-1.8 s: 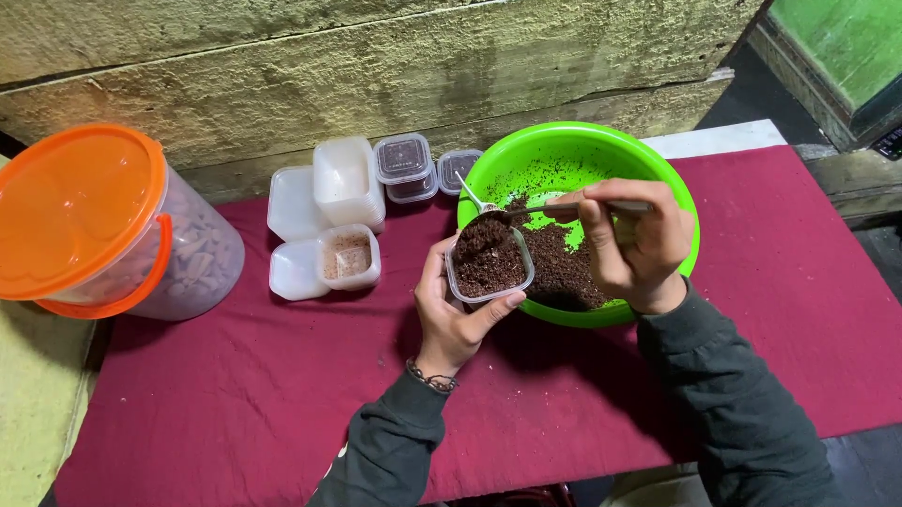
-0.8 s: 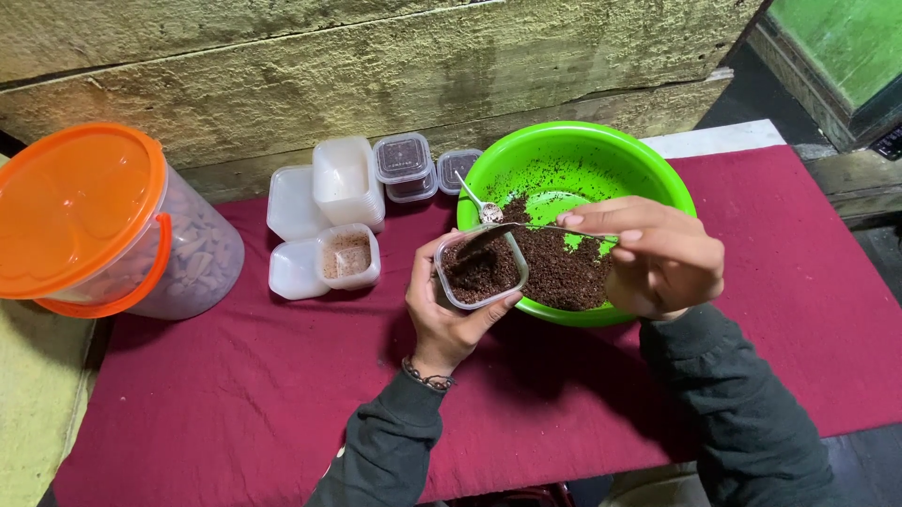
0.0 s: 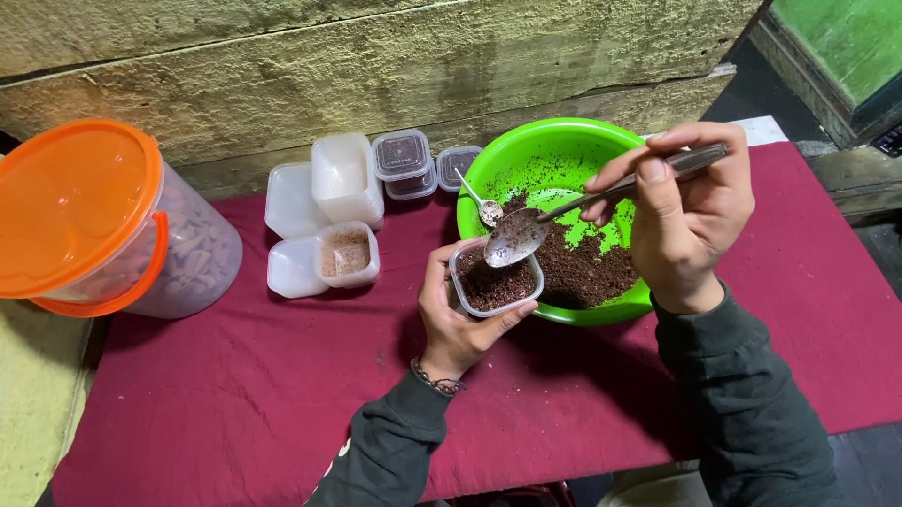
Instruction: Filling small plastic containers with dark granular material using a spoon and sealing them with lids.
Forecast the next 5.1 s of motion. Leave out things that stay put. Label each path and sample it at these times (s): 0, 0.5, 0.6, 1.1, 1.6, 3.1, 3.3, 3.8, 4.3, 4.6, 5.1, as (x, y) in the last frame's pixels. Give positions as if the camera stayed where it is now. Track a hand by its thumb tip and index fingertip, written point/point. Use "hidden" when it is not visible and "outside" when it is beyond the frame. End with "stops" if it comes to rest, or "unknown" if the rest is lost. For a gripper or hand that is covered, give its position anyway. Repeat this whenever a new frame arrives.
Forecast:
large metal spoon: (599, 196) (573, 217) (572, 216) (589, 205) (566, 237) (558, 225) (566, 233) (553, 224) (575, 221) (568, 225) (584, 225)
left hand: (529, 305)/(477, 244) (530, 306)/(476, 247) (532, 309)/(476, 246) (536, 314)/(476, 248) (531, 302)/(465, 247) (528, 295)/(465, 245) (530, 297)/(468, 245) (532, 310)/(476, 249) (534, 325)/(485, 250) (534, 331)/(491, 250) (536, 333)/(491, 254)
right hand: (652, 161)/(661, 149) (612, 203)/(627, 198) (612, 199)/(625, 197) (641, 187)/(655, 181) (602, 229)/(616, 222) (591, 194)/(599, 185) (604, 202)/(611, 190) (583, 190)/(592, 184) (617, 186)/(626, 175) (600, 187)/(609, 180) (622, 183)/(627, 174)

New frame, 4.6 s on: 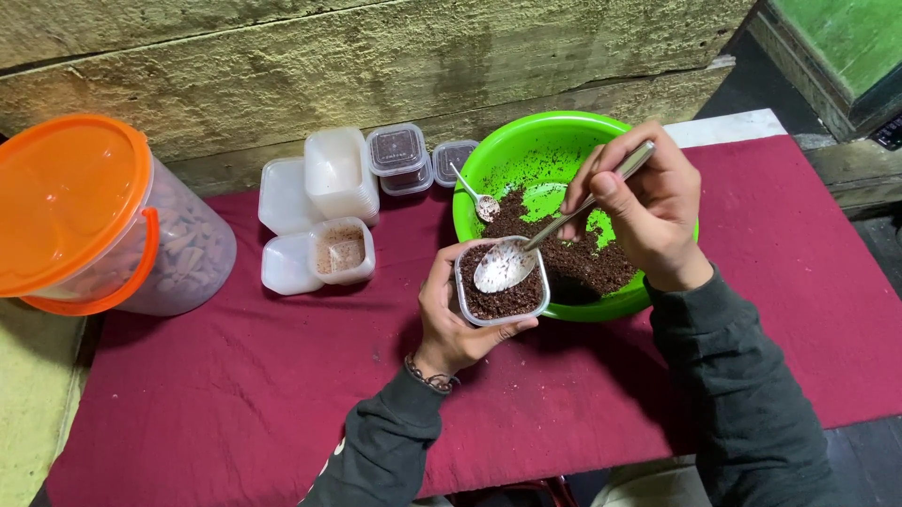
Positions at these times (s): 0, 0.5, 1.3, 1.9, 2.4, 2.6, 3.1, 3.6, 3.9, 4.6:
small clear plastic container of dark granules: (502, 282) (504, 285) (505, 285) (506, 283) (506, 284) (505, 283) (504, 280) (479, 267) (475, 264) (472, 266)
large metal spoon: (565, 218) (581, 218) (576, 232) (564, 229) (561, 231) (557, 236) (564, 232) (543, 229) (531, 234) (532, 237)
left hand: (531, 326)/(487, 244) (533, 328)/(487, 248) (533, 329)/(487, 247) (537, 328)/(487, 248) (537, 328)/(487, 248) (540, 329)/(486, 247) (535, 321)/(478, 246) (522, 285)/(444, 248) (518, 280)/(438, 251) (513, 284)/(434, 258)
right hand: (598, 179)/(607, 172) (620, 175)/(625, 166) (609, 192)/(614, 183) (596, 189)/(596, 185) (593, 190)/(595, 188) (586, 198)/(588, 196) (600, 189)/(600, 188) (583, 204)/(591, 198) (565, 211)/(576, 207) (565, 219)/(576, 214)

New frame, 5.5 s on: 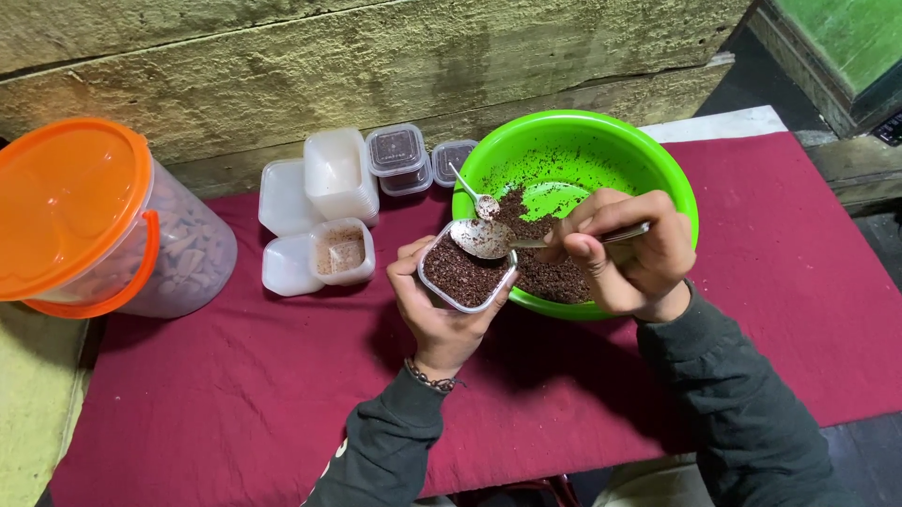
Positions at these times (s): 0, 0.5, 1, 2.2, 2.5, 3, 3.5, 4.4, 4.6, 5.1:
small clear plastic container of dark granules: (467, 269) (468, 268) (478, 273) (495, 277) (500, 277) stops
large metal spoon: (544, 244) (527, 262) (545, 252) (540, 250) (557, 236) (548, 246) (554, 241) (553, 248) (561, 240) (552, 246)
left hand: (514, 278)/(432, 260) (514, 279)/(433, 260) (517, 290)/(443, 262) (534, 307)/(461, 264) (535, 311)/(468, 259) (533, 311)/(468, 261) (537, 316)/(470, 261) (531, 314)/(470, 257) (537, 321)/(476, 262) (536, 319)/(477, 260)
right hand: (569, 236)/(585, 234) (551, 264)/(567, 257) (588, 242)/(596, 236) (572, 234)/(582, 229) (601, 212)/(602, 207) (582, 225)/(589, 224) (595, 212)/(598, 211) (590, 221)/(595, 221) (606, 205)/(610, 203) (588, 213)/(592, 213)

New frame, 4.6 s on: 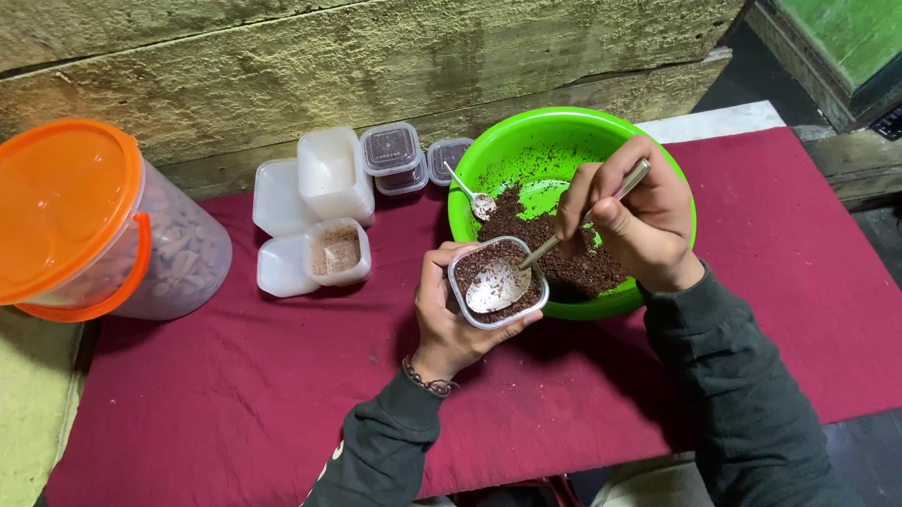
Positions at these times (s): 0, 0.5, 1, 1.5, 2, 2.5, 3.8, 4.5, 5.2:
small clear plastic container of dark granules: (498, 283) (499, 281) (497, 282) (500, 283) (505, 286) (511, 292) (528, 316) (528, 311) (523, 306)
large metal spoon: (557, 238) (548, 244) (554, 243) (567, 230) (568, 238) (581, 240) (561, 259) (558, 252) (551, 247)
left hand: (533, 320)/(472, 260) (533, 317)/(473, 259) (530, 319)/(471, 256) (531, 330)/(477, 256) (524, 336)/(487, 254) (525, 343)/(496, 256) (531, 370)/(530, 276) (531, 367)/(526, 275) (534, 360)/(519, 270)
right hand: (602, 202)/(605, 200) (583, 211)/(588, 210) (593, 200)/(596, 200) (614, 187)/(615, 185) (610, 192)/(612, 191) (623, 191)/(621, 188) (569, 202)/(565, 204) (567, 193)/(562, 192) (560, 187)/(554, 185)

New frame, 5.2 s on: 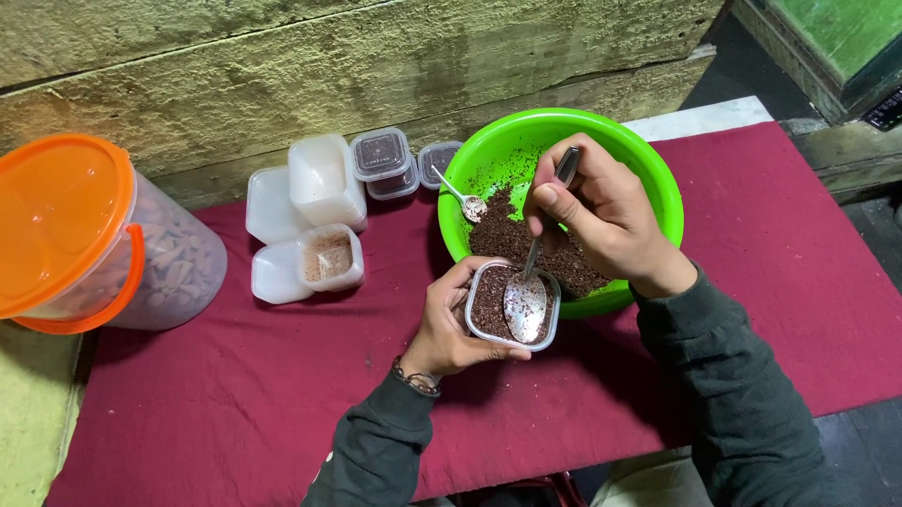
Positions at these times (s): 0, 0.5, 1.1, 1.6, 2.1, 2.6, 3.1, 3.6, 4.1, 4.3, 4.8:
small clear plastic container of dark granules: (512, 306) (506, 292) (499, 284) (497, 282) (494, 280) (490, 278) (468, 274) (471, 281) stops
large metal spoon: (536, 246) (531, 231) (540, 221) (523, 231) (523, 224) (521, 227) (515, 229) (519, 221) (518, 224) stops
left hand: (524, 359)/(508, 270) (529, 344)/(496, 259) (526, 331)/(480, 254) (526, 329)/(477, 254) (525, 313)/(462, 262) (527, 309)/(455, 262) (521, 292)/(437, 252) (529, 301)/(439, 251) (533, 304)/(445, 253) (532, 301)/(442, 253) (519, 307)/(436, 254)
right hand: (542, 187)/(536, 186) (539, 174)/(535, 174) (559, 157)/(556, 155) (537, 178)/(536, 176) (542, 165)/(538, 160) (536, 174)/(534, 165) (542, 187)/(541, 178) (556, 177)/(562, 172) (549, 185)/(554, 179) (551, 188)/(556, 182) (552, 198)/(560, 194)

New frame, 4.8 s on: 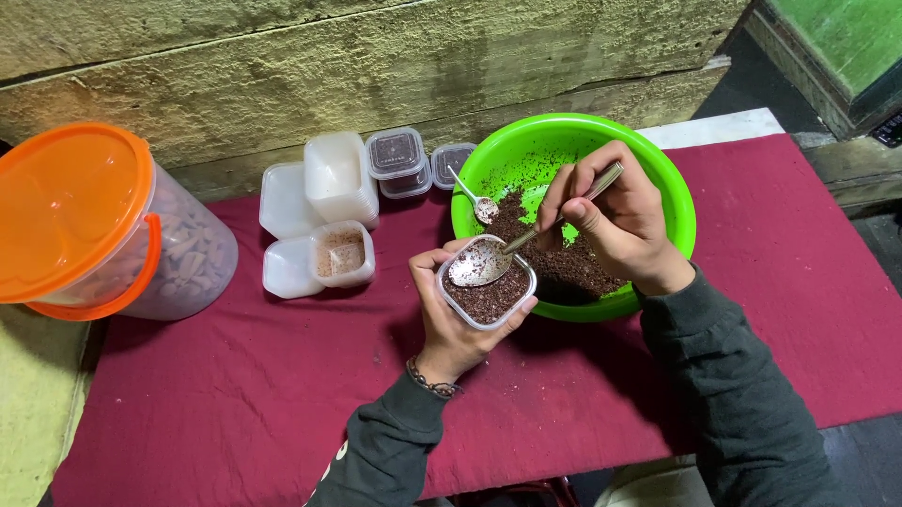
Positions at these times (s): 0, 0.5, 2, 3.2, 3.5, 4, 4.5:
small clear plastic container of dark granules: (486, 283) (486, 284) (457, 263) (454, 265) (459, 267) (460, 267) (464, 259)
large metal spoon: (536, 231) (536, 233) (512, 258) (512, 251) (513, 253) (513, 256) (569, 199)
left hand: (532, 309)/(450, 254) (536, 307)/(453, 253) (515, 266)/(423, 255) (503, 269)/(421, 253) (505, 269)/(426, 253) (514, 267)/(432, 248) (513, 268)/(434, 244)
right hand: (571, 201)/(578, 198) (573, 207)/(583, 202) (529, 288)/(552, 270) (534, 266)/(550, 253) (533, 261)/(549, 250) (540, 263)/(555, 250) (619, 184)/(622, 178)

